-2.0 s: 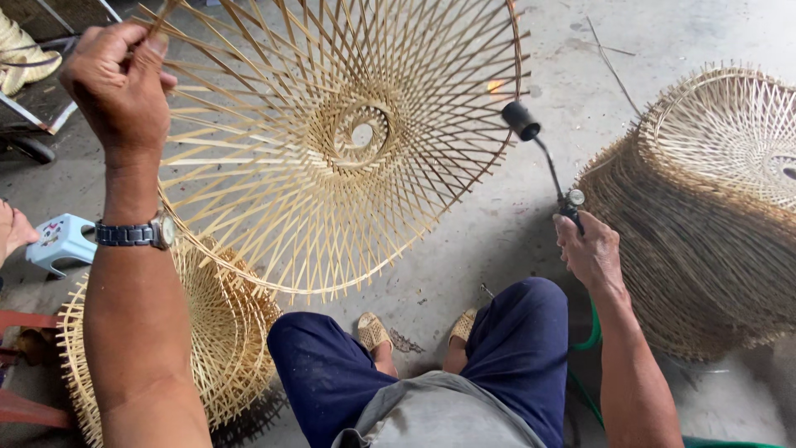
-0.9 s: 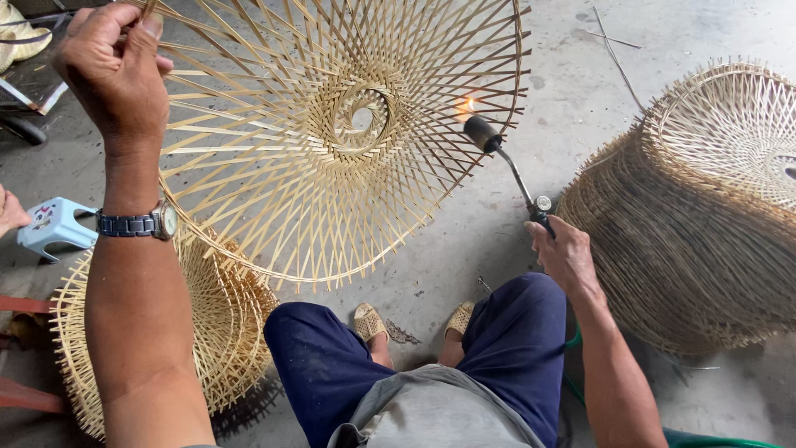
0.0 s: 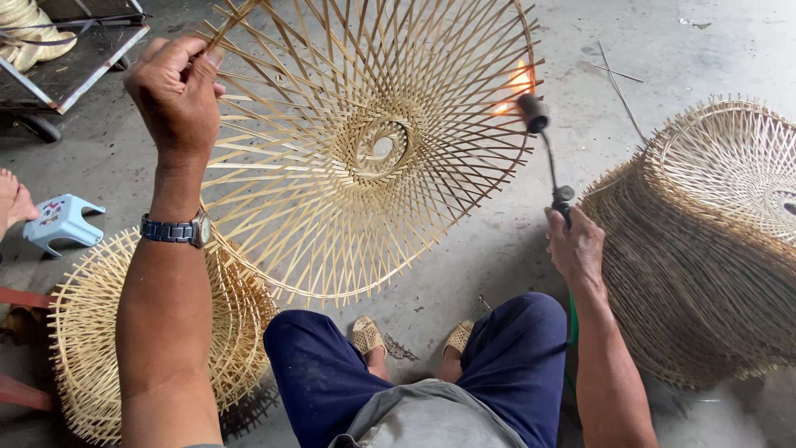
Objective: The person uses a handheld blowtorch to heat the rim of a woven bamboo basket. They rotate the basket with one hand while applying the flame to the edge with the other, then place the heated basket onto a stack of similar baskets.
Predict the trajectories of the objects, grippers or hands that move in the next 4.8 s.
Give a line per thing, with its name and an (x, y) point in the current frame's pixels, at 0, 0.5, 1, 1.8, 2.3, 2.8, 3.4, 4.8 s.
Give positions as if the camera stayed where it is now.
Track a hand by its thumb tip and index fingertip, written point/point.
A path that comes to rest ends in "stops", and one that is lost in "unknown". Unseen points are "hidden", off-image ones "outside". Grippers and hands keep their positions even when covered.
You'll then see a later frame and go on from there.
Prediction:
handheld gas blowtorch: (550, 159) (481, 166) (503, 200) (504, 224) (494, 231) (476, 204) (452, 200) (403, 205)
woven bamboo basket: (379, 147) (386, 148) (386, 139) (379, 116) (380, 115) (395, 119) (413, 127) (440, 115)
left hand: (215, 48)/(215, 50) (228, 52)/(227, 50) (219, 49)/(218, 45) (167, 41)/(178, 66) (175, 40)/(175, 62) (207, 40)/(214, 66) (254, 59)/(251, 60) (289, 67)/(284, 64)
right hand: (549, 212)/(551, 227) (502, 221)/(506, 228) (518, 249)/(525, 260) (524, 261)/(531, 276) (516, 266)/(524, 285) (499, 251)/(503, 271) (486, 252)/(491, 267) (444, 260)/(450, 271)

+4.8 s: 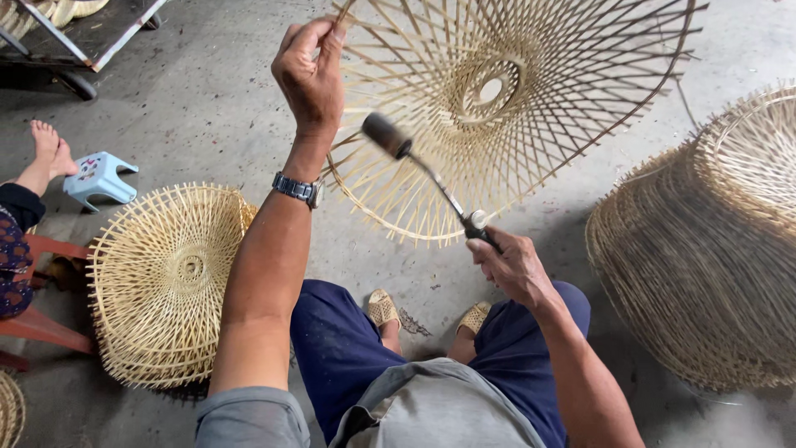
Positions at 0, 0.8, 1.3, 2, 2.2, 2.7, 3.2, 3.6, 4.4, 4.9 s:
handheld gas blowtorch: (437, 183) (479, 224) (494, 236) (524, 218) (535, 198) (498, 221) (586, 197) (596, 190) (521, 196) (522, 175)
woven bamboo basket: (489, 91) (461, 60) (442, 62) (443, 77) (446, 84) (447, 89) (448, 95) (449, 100) (455, 96) (461, 114)
left hand: (339, 27)/(334, 23) (271, 12)/(258, 49) outside/(223, 42) (259, 5)/(260, 2) (267, 9)/(268, 7) (273, 17)/(273, 15) (275, 22)/(275, 20) (276, 25)/(276, 23) (294, 28)/(293, 23) (315, 48)/(313, 46)
right hand: (473, 243)/(477, 255) (500, 277)/(506, 294) (520, 277)/(526, 299) (538, 258)/(541, 280) (545, 243)/(546, 264) (523, 263)/(527, 283) (583, 245)/(578, 267) (592, 243)/(586, 262) (535, 256)/(536, 277) (531, 232)/(534, 252)

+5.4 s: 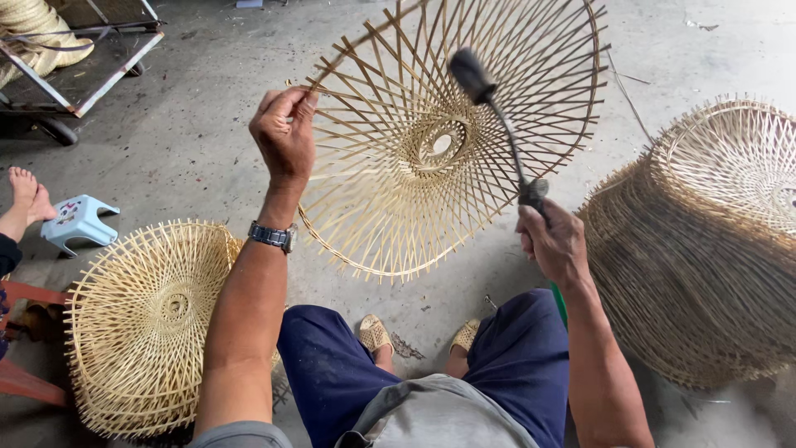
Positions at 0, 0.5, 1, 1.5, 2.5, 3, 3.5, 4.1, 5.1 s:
handheld gas blowtorch: (510, 137) (452, 167) (424, 233) (492, 245) (555, 125) (461, 216) (468, 223) (419, 256) (426, 241)
woven bamboo basket: (440, 143) (448, 138) (443, 97) (423, 87) (429, 166) (421, 185) (423, 184) (424, 179) (430, 155)
left hand: (313, 93)/(309, 89) (323, 95)/(319, 92) (289, 60)/(292, 64) (230, 39)/(226, 52) (311, 107)/(307, 108) (344, 146)/(340, 142) (343, 145)/(340, 142) (343, 146)/(338, 144) (337, 138)/(336, 135)
right hand: (524, 210)/(521, 227) (475, 235)/(478, 252) (468, 283)/(474, 294) (519, 287)/(527, 311) (565, 196)/(558, 205) (497, 268)/(497, 265) (487, 266)/(496, 279) (465, 294)/(470, 297) (462, 289)/(465, 292)

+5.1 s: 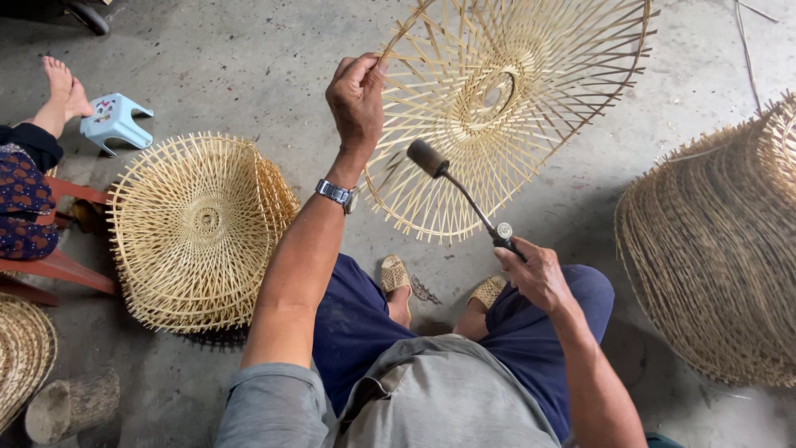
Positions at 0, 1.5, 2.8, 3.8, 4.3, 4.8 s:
handheld gas blowtorch: (466, 195) (590, 193) (590, 201) (600, 216) (593, 211) (587, 206)
woven bamboo basket: (490, 96) (438, 129) (439, 207) (305, 139) (195, 180) (169, 205)
left hand: (383, 63)/(381, 58) (335, 122)/(338, 121) (427, 229)/(410, 214) (242, 242)/(204, 209) (172, 322)/(119, 314) (198, 308)/(160, 316)
right hand: (498, 252)/(501, 255) (592, 247)/(586, 267) (593, 257)/(587, 274) (574, 250)/(572, 265) unknown

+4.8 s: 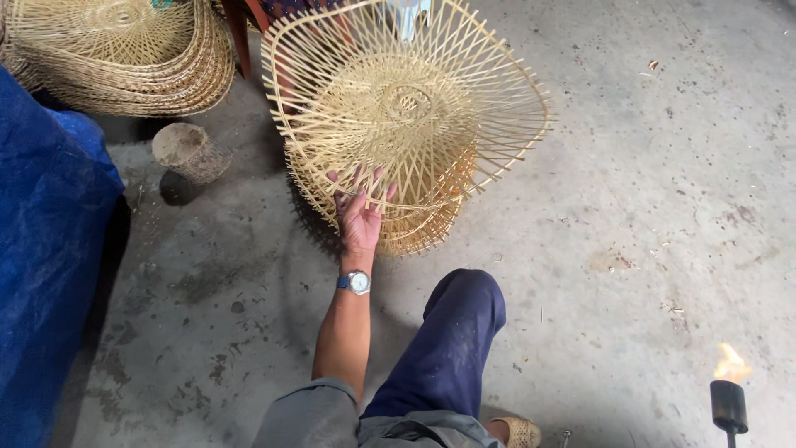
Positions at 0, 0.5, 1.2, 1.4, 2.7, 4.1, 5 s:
woven bamboo basket: (405, 102) (433, 163) stops
left hand: (366, 191)/(338, 170) (397, 287)/(396, 291) (498, 246)/(498, 235) (608, 311)/(618, 302) outside outside outside

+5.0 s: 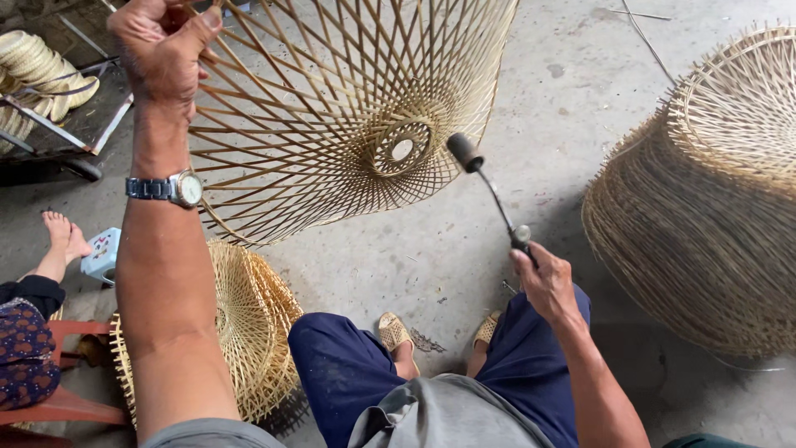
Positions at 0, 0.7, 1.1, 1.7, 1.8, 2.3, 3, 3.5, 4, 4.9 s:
handheld gas blowtorch: (494, 195) (500, 190) (515, 171) (534, 121) (544, 106) (533, 94) (478, 117) (483, 109) (484, 87) (564, 53)
woven bamboo basket: (397, 146) (376, 160) (363, 169) (354, 167) (354, 167) (365, 151) (374, 127) (378, 133) (372, 152) (375, 167)
left hand: (214, 14)/(208, 11) (163, 29)/(144, 9) (140, 44)/(111, 20) (108, 45)/(75, 19) (106, 41)/(71, 15) outside outside outside outside (205, 13)/outside
right hand: (514, 255)/(516, 264) (532, 243)/(532, 260) (539, 223)/(539, 244) (558, 187)/(554, 208) (564, 177)/(559, 197) (558, 181)/(557, 198) (515, 205)/(523, 188) (518, 195)/(526, 178) (523, 170)/(530, 153) (574, 138)/(573, 140)

